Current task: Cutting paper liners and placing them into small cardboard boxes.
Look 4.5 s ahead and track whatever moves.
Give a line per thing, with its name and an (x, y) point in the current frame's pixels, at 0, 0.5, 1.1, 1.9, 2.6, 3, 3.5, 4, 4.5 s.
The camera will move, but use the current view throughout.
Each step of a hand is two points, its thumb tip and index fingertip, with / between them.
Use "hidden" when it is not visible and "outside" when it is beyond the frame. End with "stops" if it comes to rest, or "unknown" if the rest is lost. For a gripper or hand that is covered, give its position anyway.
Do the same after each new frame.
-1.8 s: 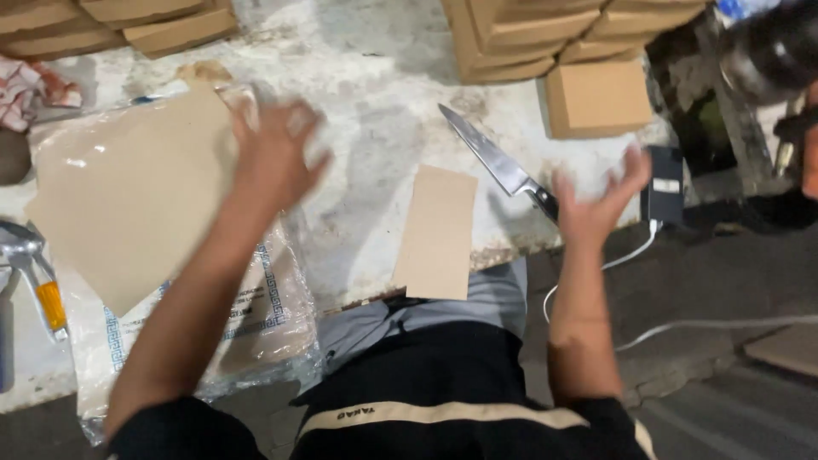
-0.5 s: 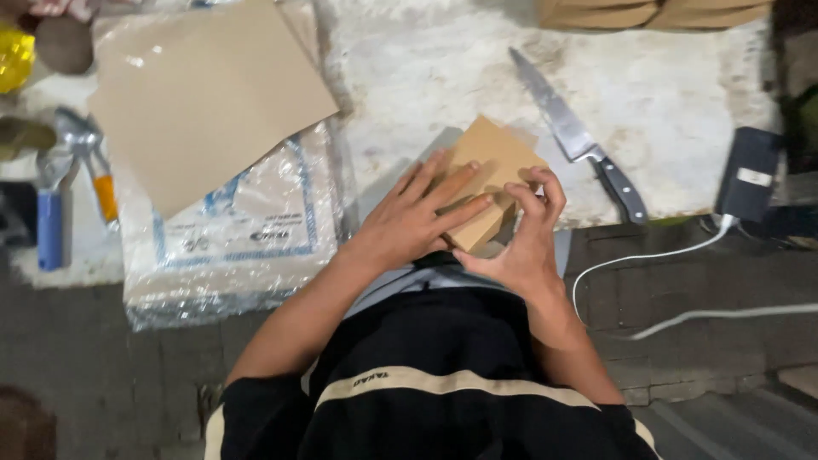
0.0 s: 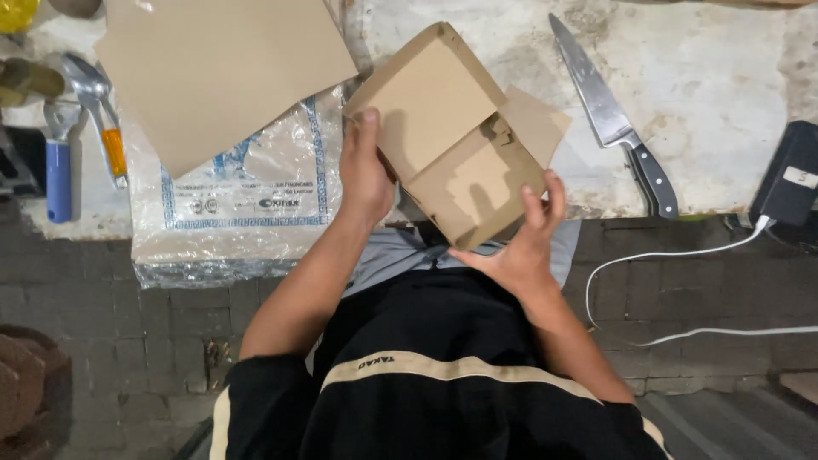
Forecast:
small brown cardboard box: (450, 138) (410, 111) (446, 109) (453, 118) (453, 118) (453, 118) (453, 118) (464, 122) (476, 156)
tan paper liner: (534, 128) (514, 162) (658, 184) (505, 159) (461, 167) (462, 171) stops
left hand: (365, 107)/(366, 107) (335, 45)/(346, 38) (390, 37)/(386, 35) (461, 169)/(441, 111) (413, 170)/(400, 142) (434, 196)/(415, 195) (432, 193)/(412, 195) (418, 73)/(374, 46) (419, 148)/(428, 103)
right hand: (449, 247)/(525, 187) (488, 233)/(491, 215) (712, 203)/(712, 217) (571, 150)/(584, 138) (537, 168)/(555, 152) (513, 188)/(517, 164) (501, 189)/(507, 164) (491, 215)/(515, 162) (497, 218)/(547, 161)

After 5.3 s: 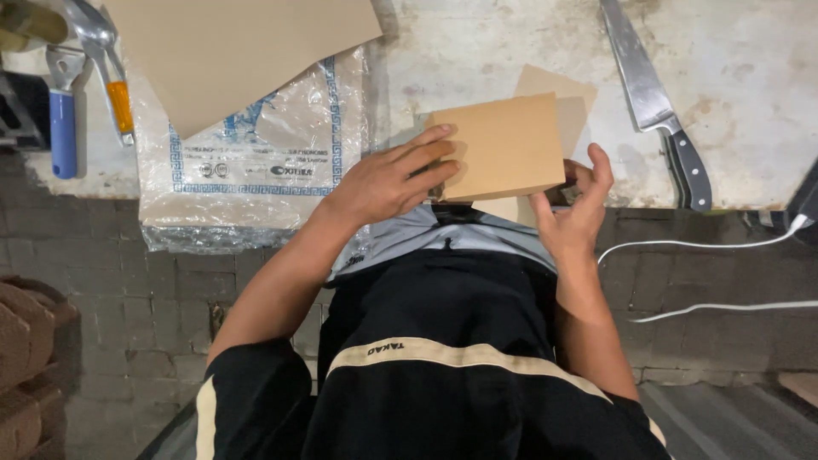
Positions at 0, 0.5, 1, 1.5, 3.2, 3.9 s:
small brown cardboard box: (496, 147) (487, 153) (470, 111) outside hidden outside
left hand: (440, 184)/(458, 168) (469, 222)/(455, 172) (440, 175)/(438, 139) outside (432, 178)/(422, 139) (429, 195)/(456, 110)
right hand: (532, 183)/(599, 149) (526, 212)/(556, 167) (544, 158)/(565, 138) (574, 133)/(581, 110) outside (515, 178)/(530, 144)

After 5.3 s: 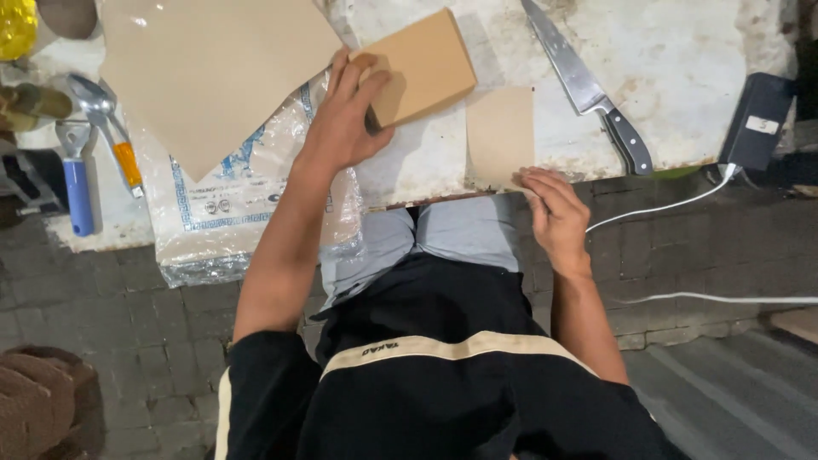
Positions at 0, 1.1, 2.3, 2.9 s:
small brown cardboard box: (414, 68) (409, 97) (407, 74) (407, 74)
tan paper liner: (500, 138) (519, 111) (504, 131) (430, 131)
left hand: (390, 130)/(387, 79) (337, 36)/(362, 45) (437, 131)/(424, 84) (386, 137)/(348, 103)
right hand: (530, 188)/(520, 182) (463, 170)/(478, 129) (558, 119)/(575, 96) (481, 122)/(501, 90)

